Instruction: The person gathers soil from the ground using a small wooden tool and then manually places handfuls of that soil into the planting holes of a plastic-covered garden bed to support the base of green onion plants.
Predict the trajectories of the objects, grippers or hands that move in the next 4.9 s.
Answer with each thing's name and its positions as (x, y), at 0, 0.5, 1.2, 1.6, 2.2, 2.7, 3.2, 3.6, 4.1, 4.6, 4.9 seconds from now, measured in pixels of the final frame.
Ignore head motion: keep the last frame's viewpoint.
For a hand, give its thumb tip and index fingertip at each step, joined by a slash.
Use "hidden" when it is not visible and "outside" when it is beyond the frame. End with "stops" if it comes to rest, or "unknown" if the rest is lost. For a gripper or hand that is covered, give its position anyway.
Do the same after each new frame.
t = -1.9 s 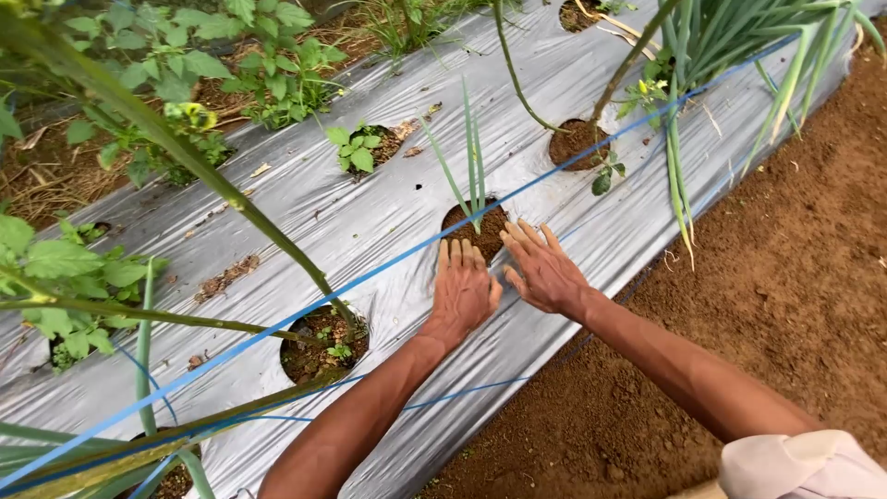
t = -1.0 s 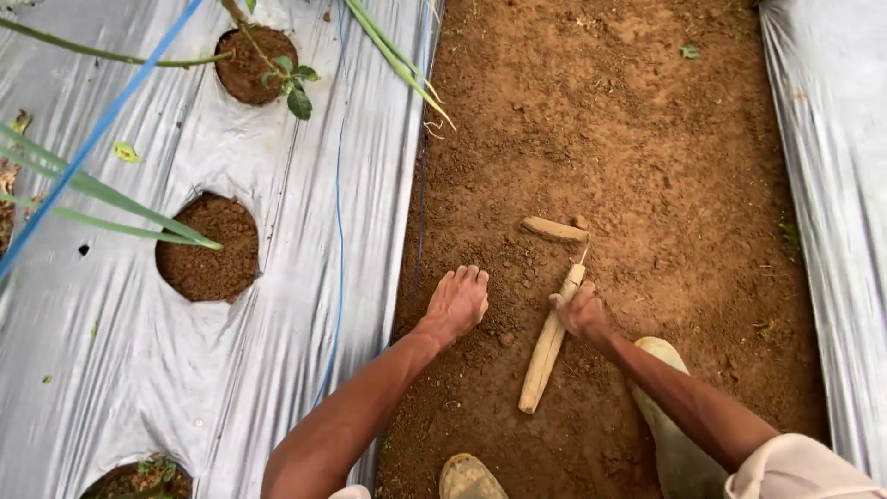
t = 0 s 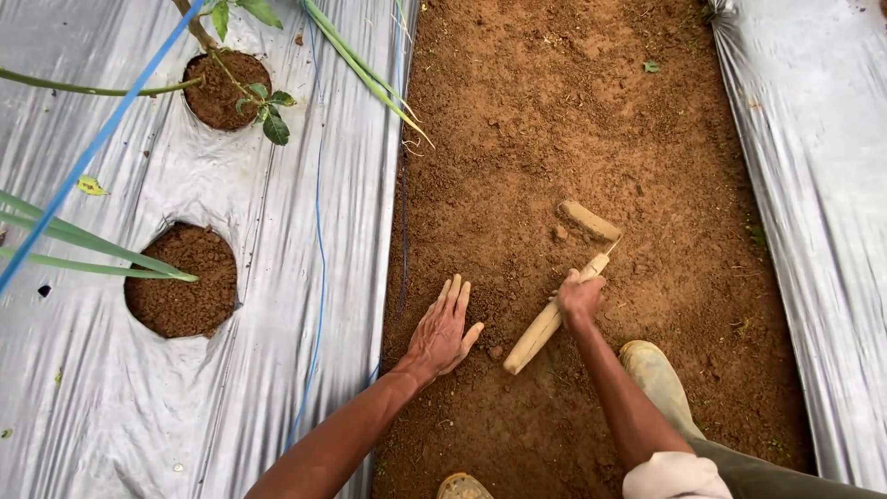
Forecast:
small hand hoe with wooden handle: (563, 306) (527, 361) (530, 348) (520, 337) (514, 333) (514, 332) (514, 331) (515, 332) (514, 333) (514, 346) (512, 349)
left hand: (482, 323)/(468, 283) (487, 316)/(478, 274) (463, 294)/(457, 307) (374, 280)/(385, 289) (64, 270)/(130, 291) (118, 276)/(128, 271) (143, 277)/(132, 271) (139, 285)/(133, 281) (190, 287)/(186, 290) (215, 339)/(207, 343) (282, 333)/(232, 313)
right hand: (564, 275)/(576, 283) (524, 333)/(531, 339) (525, 321)/(532, 326) (517, 307)/(523, 315) (509, 302)/(515, 311) (513, 300)/(519, 310) (511, 300)/(519, 313) (513, 301)/(524, 314) (513, 303)/(521, 314) (512, 310)/(532, 300) (512, 310)/(527, 307)

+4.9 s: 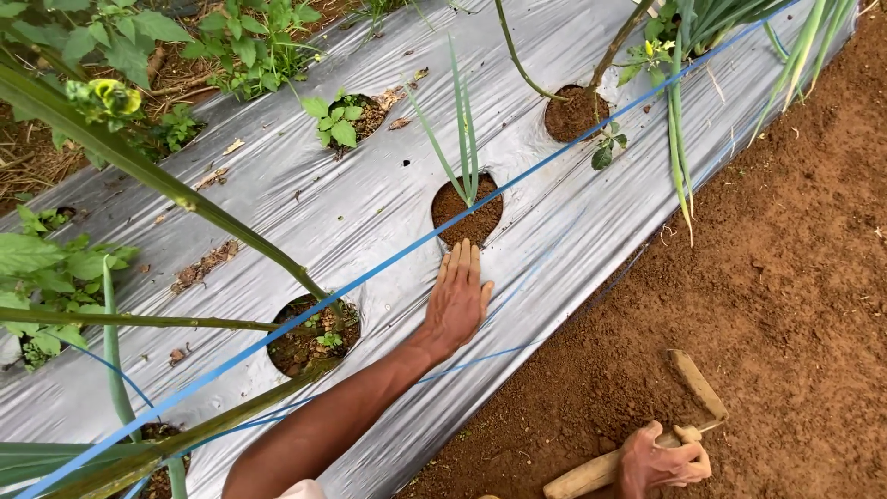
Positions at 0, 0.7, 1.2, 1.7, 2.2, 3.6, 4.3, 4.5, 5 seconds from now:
small hand hoe with wooden handle: (638, 453) (669, 444) (767, 472) (769, 451) stops
left hand: (492, 283)/(476, 247) (585, 283)/(601, 248) (625, 421)/(630, 378) (595, 367)/(609, 342) (600, 346)/(600, 345) (501, 235)/(489, 224) (510, 265)/(491, 221) (463, 240)/(461, 215) (457, 208)/(463, 205)
right hand: (658, 427)/(677, 435) (647, 431)/(666, 441) (716, 463)/(735, 460) (590, 385)/(614, 371) (617, 371)/(608, 376) (495, 154)/(480, 164) (488, 202)/(482, 197) (486, 189)/(480, 181) (482, 197)/(472, 190)

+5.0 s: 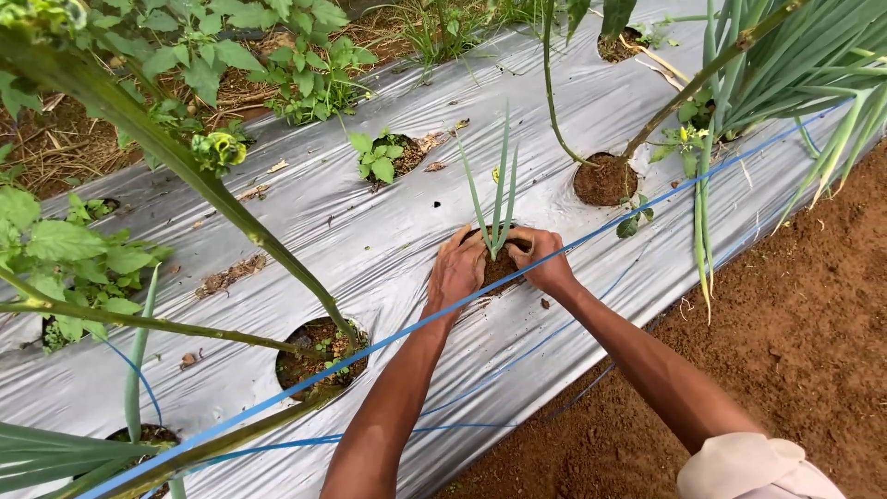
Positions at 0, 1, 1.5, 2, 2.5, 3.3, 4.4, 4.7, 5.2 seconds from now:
left hand: (482, 257)/(488, 255) (495, 284)/(484, 255) (497, 284)/(495, 283) (500, 286)/(502, 271) (495, 278)/(488, 271) (481, 282)/(479, 254) (507, 307)/(481, 269) (511, 314)/(484, 274) (516, 337)/(500, 289)
right hand: (508, 250)/(499, 242) (508, 274)/(513, 264) (505, 274)/(502, 272) (514, 278)/(511, 280) (549, 323)/(548, 311) (504, 275)/(498, 252) (506, 300)/(508, 259) (510, 296)/(512, 266) (513, 303)/(513, 275)

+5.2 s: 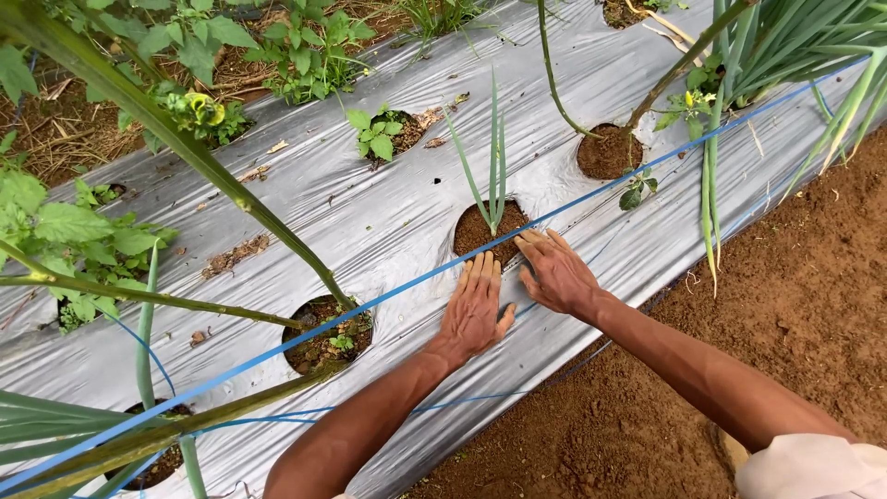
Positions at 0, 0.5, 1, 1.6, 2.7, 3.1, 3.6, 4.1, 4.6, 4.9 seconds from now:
left hand: (518, 309)/(502, 261) (521, 311)/(514, 268) (529, 303)/(506, 272) (524, 299)/(508, 251) (493, 244)/(485, 230) (496, 243)/(490, 233) (486, 237)/(484, 224) (488, 234)/(484, 229) (488, 236)/(485, 229) (493, 254)/(485, 244)
right hand: (515, 275)/(514, 247) (523, 259)/(522, 250) (530, 274)/(515, 249) (532, 271)/(525, 252) (506, 241)/(500, 228) (507, 241)/(498, 235) (490, 240)/(492, 221) (499, 242)/(502, 218) (507, 237)/(500, 230) (510, 245)/(503, 241)

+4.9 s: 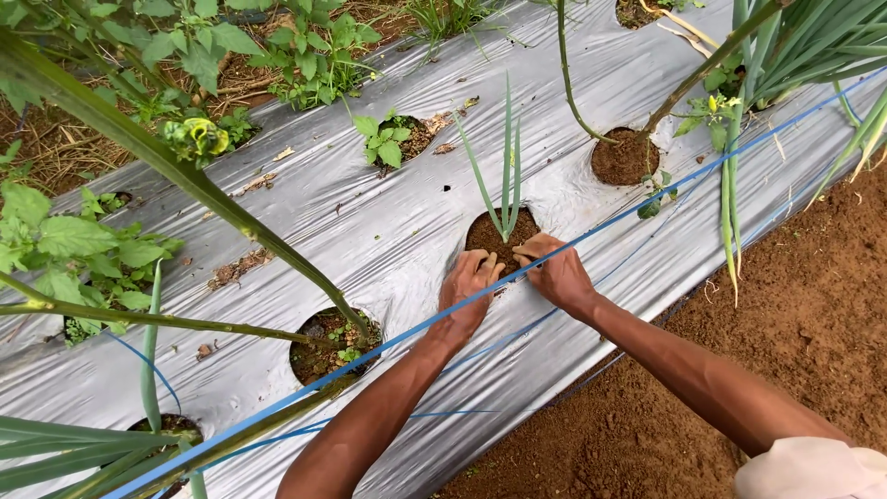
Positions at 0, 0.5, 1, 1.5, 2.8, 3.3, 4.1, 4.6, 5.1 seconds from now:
small hand hoe with wooden handle: (758, 481) (758, 481) (758, 481) (758, 481) (758, 481) (758, 481) (758, 481) (758, 481) outside
left hand: (503, 265)/(496, 255) (499, 288)/(501, 274) (525, 310)/(513, 268) (528, 323)/(515, 268) (517, 452)/(504, 479) outside outside outside outside
right hand: (521, 257)/(514, 252) (528, 270)/(534, 278) (523, 290)/(521, 265) (531, 299)/(520, 264) (584, 431)/(612, 441) outside outside outside outside

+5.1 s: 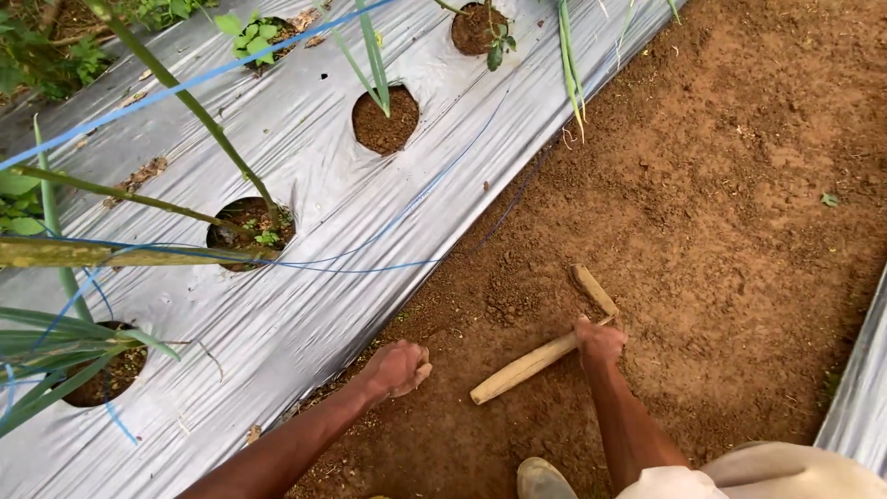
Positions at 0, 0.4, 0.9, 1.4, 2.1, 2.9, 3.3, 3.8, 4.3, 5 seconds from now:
small hand hoe with wooden handle: (561, 347) (523, 338) (465, 348) (456, 348) (449, 394) (468, 430) (457, 386) (423, 424) (415, 446) (435, 448)
left hand: (401, 340)/(418, 363) (445, 400)/(451, 409) (390, 411)/(384, 412) (373, 436)/(362, 447) (363, 396)/(376, 413) (414, 432)/(423, 431) (391, 417)/(397, 404) (365, 384)/(386, 365) (364, 384)/(370, 382) (401, 385)/(408, 356)
right hand: (569, 327)/(591, 331) (527, 316)/(543, 330) (492, 336)/(489, 344) (472, 328)/(484, 345) (463, 359)/(472, 364) (478, 386)/(480, 397) (477, 348)/(477, 357) (438, 378)/(440, 391) (430, 395)/(434, 408) (454, 400)/(457, 408)

